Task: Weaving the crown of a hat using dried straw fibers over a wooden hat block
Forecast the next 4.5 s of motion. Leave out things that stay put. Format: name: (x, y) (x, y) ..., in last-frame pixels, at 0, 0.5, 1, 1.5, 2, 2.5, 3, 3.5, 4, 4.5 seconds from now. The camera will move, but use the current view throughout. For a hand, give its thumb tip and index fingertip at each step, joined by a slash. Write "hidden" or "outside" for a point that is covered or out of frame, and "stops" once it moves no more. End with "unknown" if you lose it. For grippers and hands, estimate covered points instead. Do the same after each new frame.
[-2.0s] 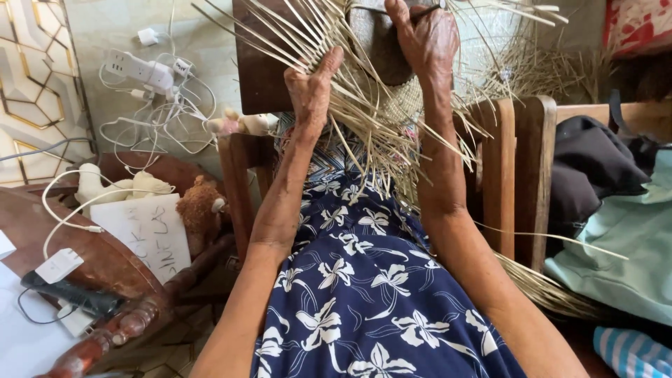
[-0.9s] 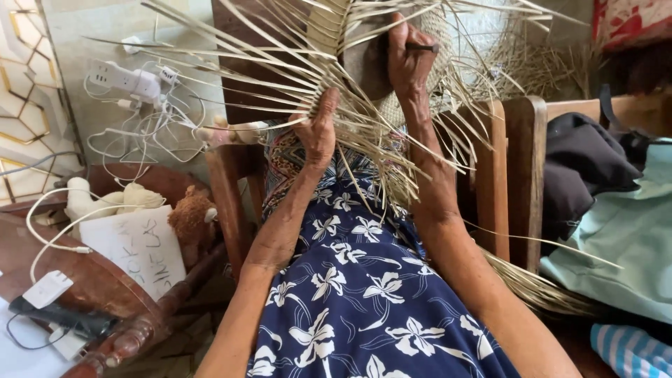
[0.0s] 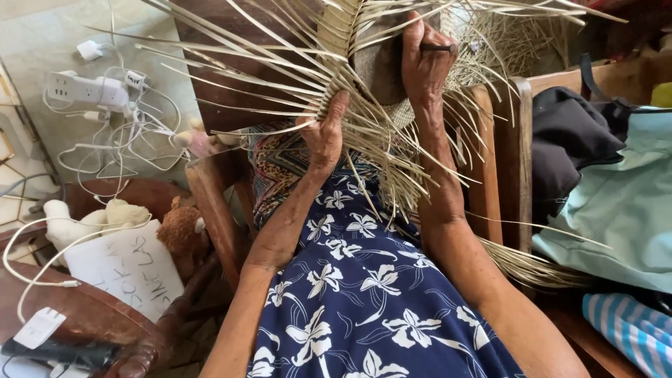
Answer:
partly woven straw hat: (346, 68) (345, 72) (339, 82) (357, 93) (334, 85) stops
single long straw strand: hidden hidden hidden hidden hidden hidden hidden (385, 198) (273, 183) (431, 231)
left hand: (348, 98)/(344, 93) (339, 96)/(337, 86) (328, 98)/(330, 100) (323, 98)/(322, 102) (288, 134)/(302, 138) (380, 193)/(370, 191) (395, 192)/(397, 199) (394, 195)/(388, 198) (215, 152)/(213, 161) (304, 190)/(304, 184)
right hand: (418, 23)/(415, 56) (419, 26)/(411, 58) (417, 35)/(406, 55) (367, 145)/(360, 141) (374, 123)/(370, 117) (382, 137)/(374, 127) (374, 139)/(366, 130) (364, 141)/(358, 133) (361, 147)/(361, 144) (324, 218)/(311, 188)

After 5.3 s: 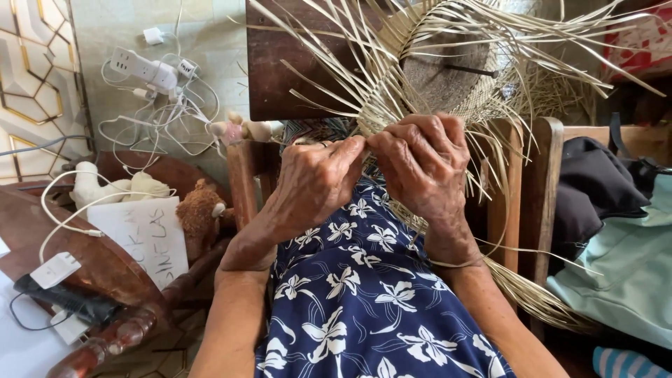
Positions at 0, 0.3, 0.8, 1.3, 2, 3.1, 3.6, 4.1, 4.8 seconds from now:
single long straw strand: (462, 262) (378, 153) (281, 112) (360, 204) (339, 137) (351, 166) (301, 239) (345, 218) (341, 137)
left hand: (359, 154)/(367, 151) (356, 169)/(371, 175) (131, 183)/(123, 186) (348, 212)/(361, 227) (192, 246)/(241, 273) (335, 182)/(345, 168) (322, 109)/(326, 104) (391, 112)/(388, 91) (280, 85)/(300, 81)
right hand: (378, 137)/(377, 142) (416, 115)/(408, 119) (549, 68)/(539, 68) (377, 187)/(384, 194) (524, 79)/(519, 80) (490, 82)/(486, 83) (450, 142)/(414, 144) (364, 156)/(357, 146) (373, 171)/(366, 182)

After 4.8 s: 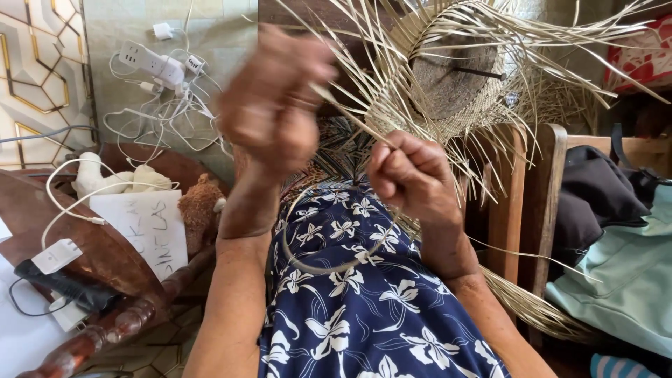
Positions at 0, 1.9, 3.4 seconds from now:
single long straw strand: (357, 123) (343, 59) (309, 177)
left hand: (302, 65)/(322, 63) (162, 111)/(193, 106) (383, 149)/(385, 141)
right hand: (385, 161)/(378, 172) outside/(655, 215) (406, 123)/(401, 130)

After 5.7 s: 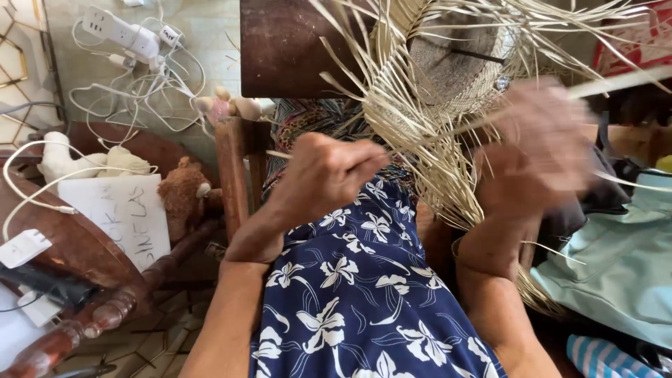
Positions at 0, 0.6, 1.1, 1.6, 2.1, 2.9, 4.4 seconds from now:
partly woven straw hat: (404, 68) (404, 68) (404, 68) (385, 67) (382, 60) (395, 73) (391, 61)
single long straw strand: (441, 134) (363, 130) (501, 75) (367, 92) (360, 87) (430, 23) hidden
left hand: (381, 159)/(376, 168) (354, 128)/(360, 141) (251, 96)/(252, 104) (347, 105)/(345, 106) (353, 95)/(350, 93) (354, 90)/(354, 98) (351, 89)/(352, 97)
right hand: (533, 145)/(524, 109) (380, 121)/(382, 123) (410, 79)/(416, 85) (367, 81)/(380, 87) (363, 79)/(375, 81) (617, 30)/(648, 17) (389, 74)/(375, 71)

